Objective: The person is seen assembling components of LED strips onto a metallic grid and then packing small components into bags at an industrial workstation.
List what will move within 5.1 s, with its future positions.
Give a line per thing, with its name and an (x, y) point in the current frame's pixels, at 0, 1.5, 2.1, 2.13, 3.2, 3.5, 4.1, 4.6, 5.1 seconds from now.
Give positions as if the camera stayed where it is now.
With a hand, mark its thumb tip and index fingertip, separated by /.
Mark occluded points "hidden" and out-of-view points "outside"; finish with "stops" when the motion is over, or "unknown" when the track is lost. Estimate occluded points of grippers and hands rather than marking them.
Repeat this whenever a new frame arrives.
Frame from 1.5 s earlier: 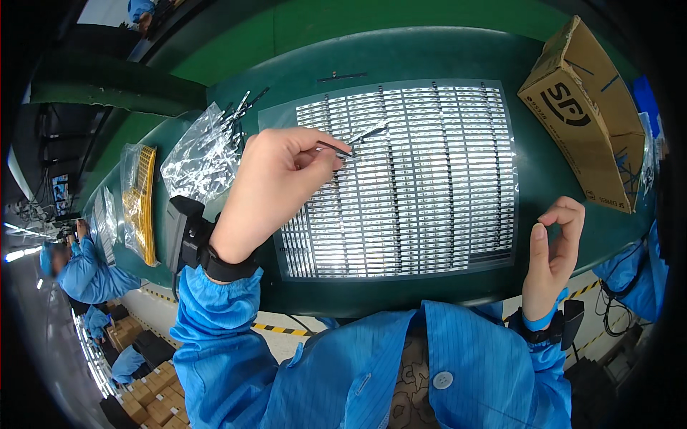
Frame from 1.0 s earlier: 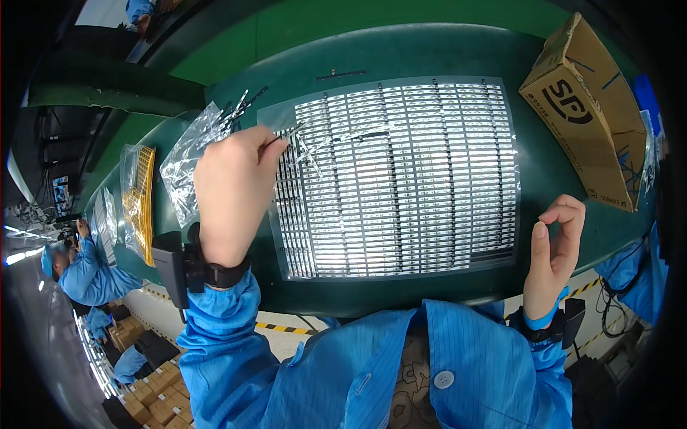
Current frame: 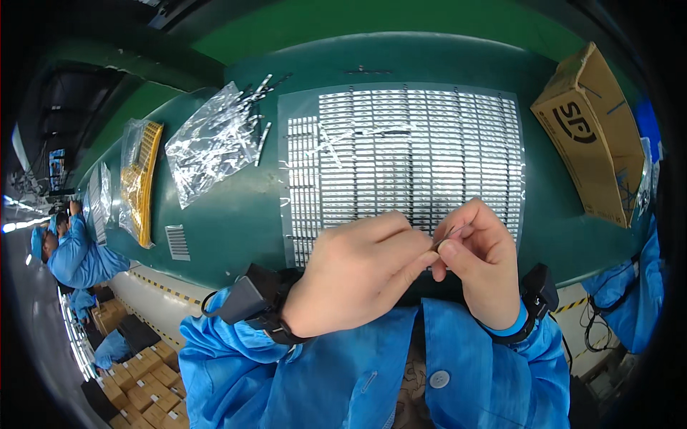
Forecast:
clear bag of loose LED strips: (213, 145) (213, 145) (213, 145) (213, 145) (213, 145) (213, 145) (213, 145) (178, 166) (212, 161)
thin LED strip: (442, 240) (485, 203) (483, 204) (484, 204) (483, 204) (482, 204) (490, 198) stops
thin LED strip: (442, 240) (490, 206) (490, 204) (491, 204) (493, 205) (493, 204) (497, 200) stops
loose white LED strip: (330, 147) (328, 138) (224, 109) (229, 107) hidden hidden hidden hidden hidden
small bunch of LED strips: (384, 131) (384, 131) (384, 131) (384, 131) (329, 108) (238, 97) hidden hidden hidden
left hand: (417, 256)/(420, 248) (316, 137)/(315, 130) (226, 121)/(225, 100) (236, 119)/(236, 98) (299, 117)/(300, 106) (232, 122)/(228, 104) (358, 134)/(312, 72) (277, 123)/(236, 90) (249, 170)/(224, 130)
right hand: (435, 245)/(445, 233) (478, 205)/(483, 202) (478, 205)/(482, 202) (478, 205)/(482, 201) (479, 204)/(483, 201) (477, 205)/(481, 201) (488, 200)/(491, 192) (493, 194)/(494, 189) (489, 194)/(490, 189)

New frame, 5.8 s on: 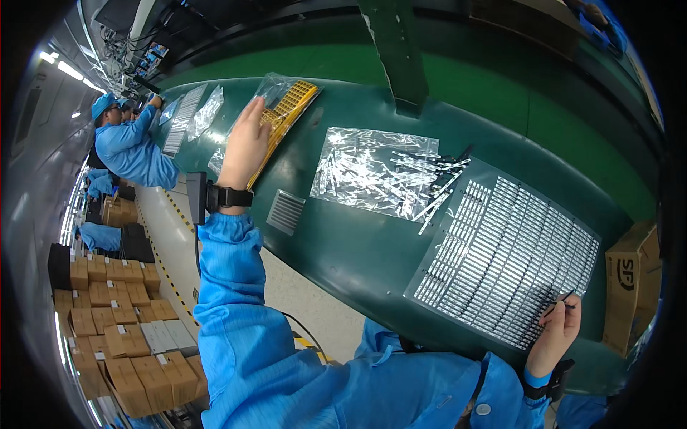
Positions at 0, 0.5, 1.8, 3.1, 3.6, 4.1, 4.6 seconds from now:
clear bag of yellow sheets: (274, 123) (274, 123) (262, 131) stops
thin LED strip: (558, 304) (559, 304) (565, 288) (544, 317) (550, 326) (521, 361) (514, 355)
thin LED strip: (561, 306) (564, 305) (569, 289) (519, 287) (495, 320) hidden hidden
left hand: (268, 122)/(261, 96) (290, 144)/(267, 122) (335, 203)/(307, 166) (497, 288)/(495, 291) (468, 305)/(490, 297) (513, 364)/(529, 352) (504, 363)/(510, 354)
right hand: (560, 304)/(561, 297) (564, 301)/(564, 295) (571, 285)/(572, 276) (543, 326)/(544, 322) (549, 327)/(553, 321) (514, 363)/(510, 353) (527, 356)/(532, 345)

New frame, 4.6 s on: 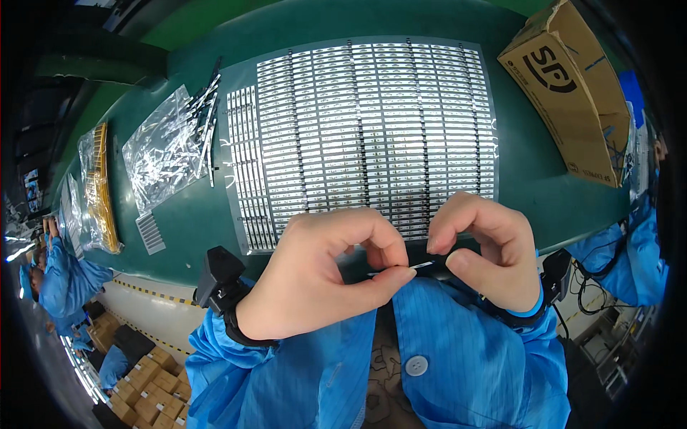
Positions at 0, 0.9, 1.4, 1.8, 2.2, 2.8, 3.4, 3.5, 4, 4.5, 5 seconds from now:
thin LED strip: (408, 268) (445, 291) (436, 273) (428, 259) (456, 256) (451, 253) (473, 233) (470, 234) (467, 231) stops
blue backing film strip: hidden hidden (624, 115) (606, 131) hidden hidden hidden hidden hidden hidden hidden
left hand: (401, 284)/(396, 272) (425, 302)/(431, 286) (403, 293)/(413, 286) (414, 264)/(448, 247) (420, 270)/(461, 212) (418, 258)/(472, 206) (406, 231)/(433, 228) stops
right hand: (439, 257)/(435, 239) (453, 255)/(450, 250) (633, 125)/(631, 123) (617, 109)/(618, 115) (621, 160)/(619, 157) (466, 259)/(478, 244) (497, 239)/(503, 235) (494, 239)/(500, 235) (491, 237)/(497, 233) stops

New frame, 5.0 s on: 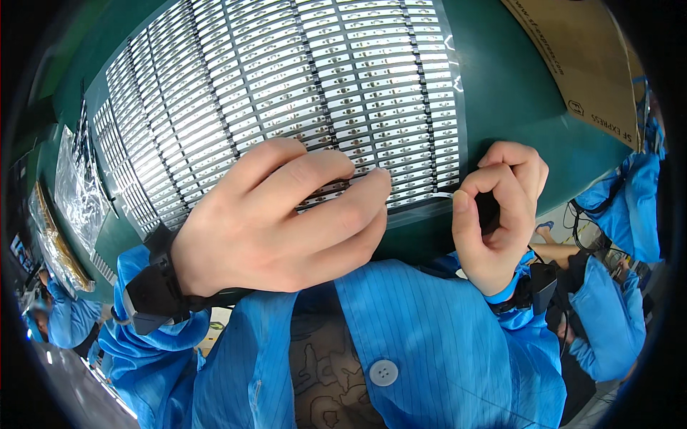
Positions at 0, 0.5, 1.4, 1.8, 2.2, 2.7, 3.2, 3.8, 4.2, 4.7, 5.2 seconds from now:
thin LED strip: hidden hidden (269, 243) (292, 226) (311, 237) (339, 252) (357, 259) (377, 330) (353, 326) (380, 279) (390, 265)
left hand: (335, 211)/(370, 212) (336, 213)/(379, 211) (225, 193)/(240, 150) (247, 234)/(253, 228) (259, 239)/(264, 237) (295, 267)/(296, 268) (313, 267)/(320, 260) (342, 326)/(351, 321) (325, 312)/(329, 312) (335, 282)/(347, 220) (353, 277)/(369, 198)
right hand: (458, 198)/(466, 196) (455, 195)/(462, 187) (465, 170)/(496, 153) (492, 175)/(521, 157) (445, 225)/(465, 211) (360, 254)/(367, 255) (386, 256)/(386, 259) (395, 247)/(395, 249) unknown

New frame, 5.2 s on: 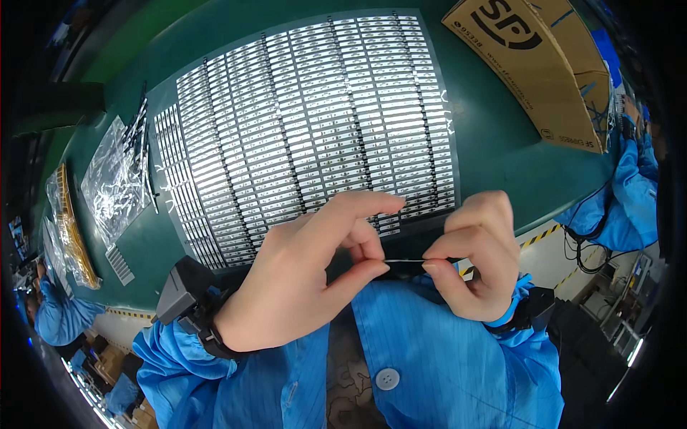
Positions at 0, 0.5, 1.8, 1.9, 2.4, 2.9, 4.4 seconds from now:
clear sheet with rows of LED strips: (306, 137) (306, 137) (306, 137) (306, 137) (306, 137) (306, 137) (292, 108)
thin LED strip: (405, 261) (431, 227) (424, 219) (424, 218) (422, 217) (429, 212) hidden
left hand: (374, 274)/(391, 204) (358, 241)/(384, 232) (357, 236)/(390, 229) (357, 236)/(390, 229) (357, 236)/(390, 228) (356, 233)/(399, 222) (350, 230)/(376, 186)
right hand: (425, 263)/(436, 258) (462, 220)/(467, 220) (452, 218)/(460, 218) (453, 219)/(458, 217) (452, 216)/(459, 212) (469, 202)/(483, 202) (399, 140)/(412, 119)

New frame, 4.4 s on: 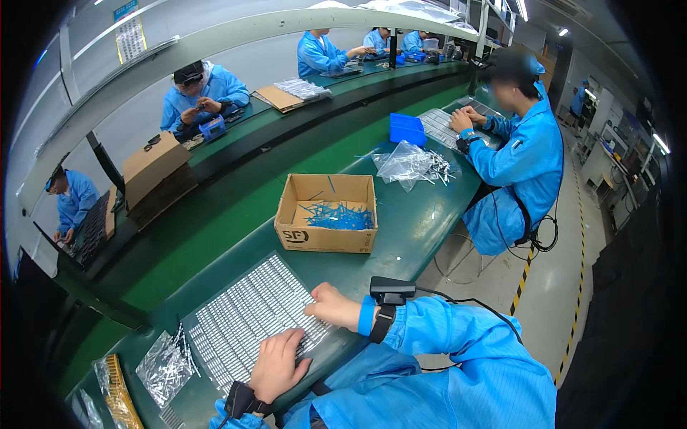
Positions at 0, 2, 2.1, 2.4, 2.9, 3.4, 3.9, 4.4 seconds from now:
clear sheet with rows of LED strips: (255, 320) hidden (68, 81) hidden (124, 75) (128, 85) (150, 80) hidden

